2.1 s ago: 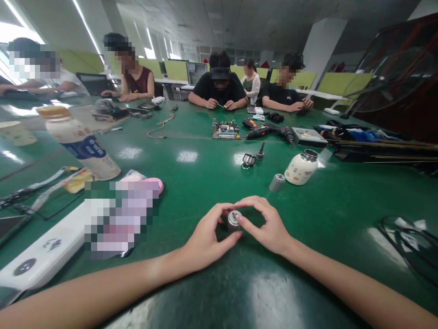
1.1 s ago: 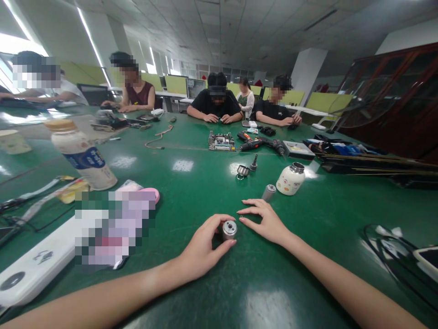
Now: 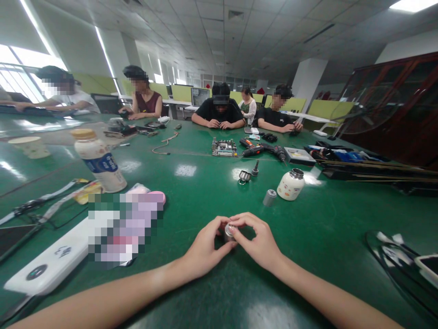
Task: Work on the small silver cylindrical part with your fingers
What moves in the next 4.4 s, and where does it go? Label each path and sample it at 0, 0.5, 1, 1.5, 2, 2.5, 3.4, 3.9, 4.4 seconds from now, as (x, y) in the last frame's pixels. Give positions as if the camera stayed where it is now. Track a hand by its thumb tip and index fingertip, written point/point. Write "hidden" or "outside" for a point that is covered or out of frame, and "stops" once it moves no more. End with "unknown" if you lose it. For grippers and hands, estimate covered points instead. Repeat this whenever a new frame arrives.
left hand: (234, 242)/(235, 226) (236, 242)/(236, 227) (235, 246)/(234, 227) (236, 246)/(234, 228) (235, 245)/(235, 229) (236, 242)/(235, 228) (233, 234)/(236, 228) (232, 232)/(237, 228) (232, 230)/(237, 227)
right hand: (232, 229)/(229, 230) (232, 230)/(231, 232) (233, 233)/(227, 229) (233, 232)/(227, 229) (234, 232)/(227, 228) (233, 232)/(228, 229) (229, 237)/(227, 227) stops

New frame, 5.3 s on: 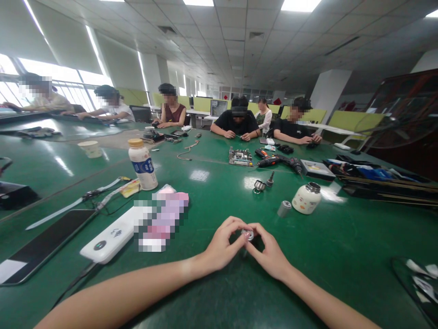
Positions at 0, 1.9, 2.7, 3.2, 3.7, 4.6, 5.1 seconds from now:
pink and purple flat package: (165, 218) (165, 218) (165, 218) (165, 218) (165, 218) (163, 221) (172, 198)
wristwatch with pale strap: (90, 195) (88, 189) (76, 193) (78, 195) (82, 195) stops
left hand: (248, 235)/(253, 232) (90, 188)/(87, 185) (76, 186)/(67, 198) (77, 189)/(64, 206) unknown

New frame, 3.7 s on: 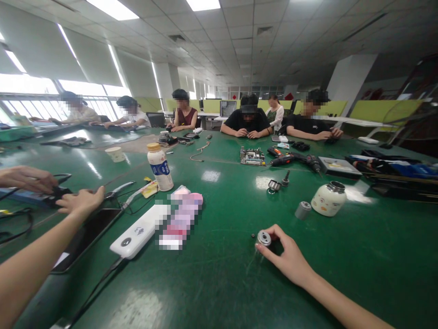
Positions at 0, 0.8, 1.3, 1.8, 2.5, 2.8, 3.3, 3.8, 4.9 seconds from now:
pink and purple flat package: (181, 218) (180, 220) (187, 198) (190, 194) stops
right hand: (257, 245)/(263, 243) (256, 245)/(262, 240) (256, 246)/(261, 239) (256, 246)/(261, 240) (261, 250)/(265, 242) (260, 251)/(263, 241) (261, 251)/(264, 241) (262, 251)/(262, 238) (269, 237)/(261, 230)

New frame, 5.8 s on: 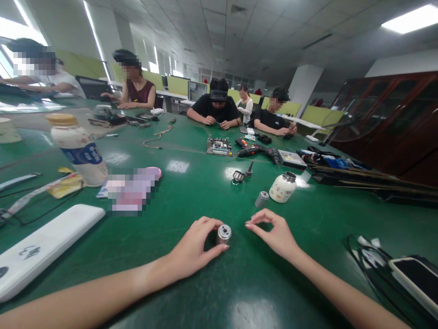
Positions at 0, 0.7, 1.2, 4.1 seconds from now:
left hand: (226, 246)/(226, 231) (225, 247)/(226, 232) (197, 225)/(210, 207) (138, 171)/(131, 151)
right hand: (246, 225)/(251, 224) (227, 228)/(230, 230) (223, 229)/(227, 231) (225, 231)/(227, 236)

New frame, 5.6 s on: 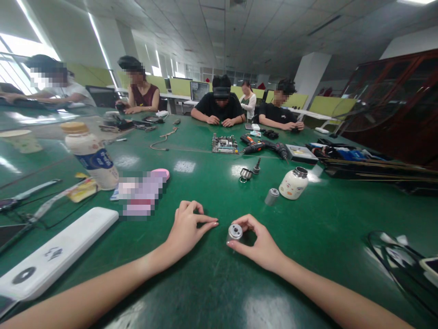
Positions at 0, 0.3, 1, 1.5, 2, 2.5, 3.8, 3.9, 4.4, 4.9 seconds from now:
left hand: (216, 222)/(217, 220) (224, 218)/(226, 216) (237, 242)/(237, 216) (235, 246)/(238, 228) (236, 245)/(238, 230) (236, 245)/(237, 231) (237, 244)/(239, 230) (238, 244)/(238, 230) (234, 248)/(236, 233) (234, 247)/(234, 234)
right hand: (228, 243)/(232, 229) (228, 243)/(233, 229) (239, 241)/(236, 221) (238, 229)/(238, 223) (240, 222)/(246, 222) (253, 234)/(255, 234) (256, 233)/(253, 236) (257, 233)/(254, 237) (256, 231)/(254, 235) (253, 221)/(255, 227)

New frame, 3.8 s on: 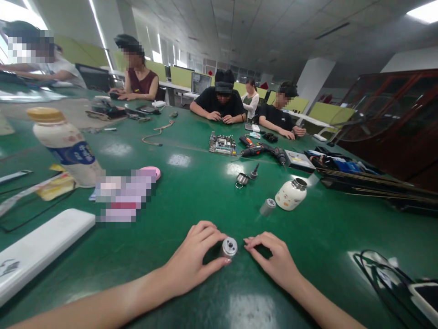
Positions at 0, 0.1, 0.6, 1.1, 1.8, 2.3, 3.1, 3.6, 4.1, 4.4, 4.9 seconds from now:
small silver cylindrical part: (229, 249) (228, 250) (226, 251) (226, 250) (222, 243) (223, 245) (223, 246) (224, 247) (224, 248) (223, 248) (221, 245)
left hand: (228, 261)/(231, 245) (228, 261)/(230, 245) (224, 266)/(227, 248) (224, 265)/(226, 249) (223, 256)/(225, 241) (220, 256)/(227, 243) (222, 244)/(229, 242) (224, 245)/(228, 242) (226, 245)/(228, 242) (225, 243)/(225, 245) (210, 219)/(211, 216)
right hand: (248, 247)/(246, 251) (249, 247)/(246, 251) (248, 245)/(246, 249) (247, 235)/(248, 242) (229, 244)/(230, 256) (227, 248)/(229, 247) (215, 254)/(224, 243) (213, 254)/(224, 244) (213, 255)/(224, 245) stops

